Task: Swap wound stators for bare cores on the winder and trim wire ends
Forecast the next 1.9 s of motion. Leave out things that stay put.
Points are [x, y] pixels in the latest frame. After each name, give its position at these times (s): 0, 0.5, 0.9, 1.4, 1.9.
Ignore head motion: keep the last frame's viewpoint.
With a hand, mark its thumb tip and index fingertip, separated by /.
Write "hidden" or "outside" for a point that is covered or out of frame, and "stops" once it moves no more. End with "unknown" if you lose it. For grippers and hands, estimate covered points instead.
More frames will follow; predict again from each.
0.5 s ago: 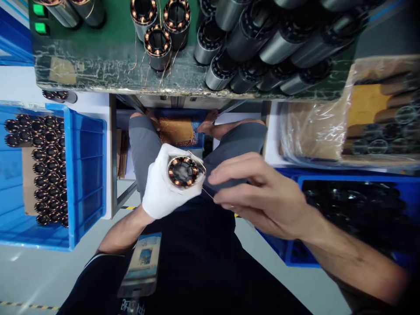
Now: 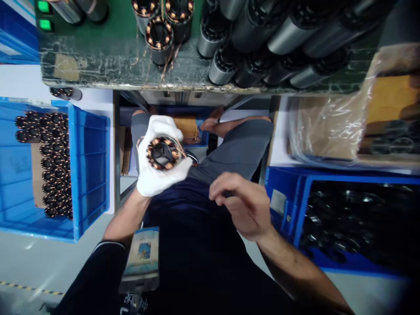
copper-wound stator: [183, 168] [182, 167] [181, 166] [191, 181] [183, 190]
right hand: [218, 199]/[210, 198] [204, 195]/[212, 210] [191, 204]/[202, 215] [199, 176]/[198, 169] [216, 159]/[219, 163]

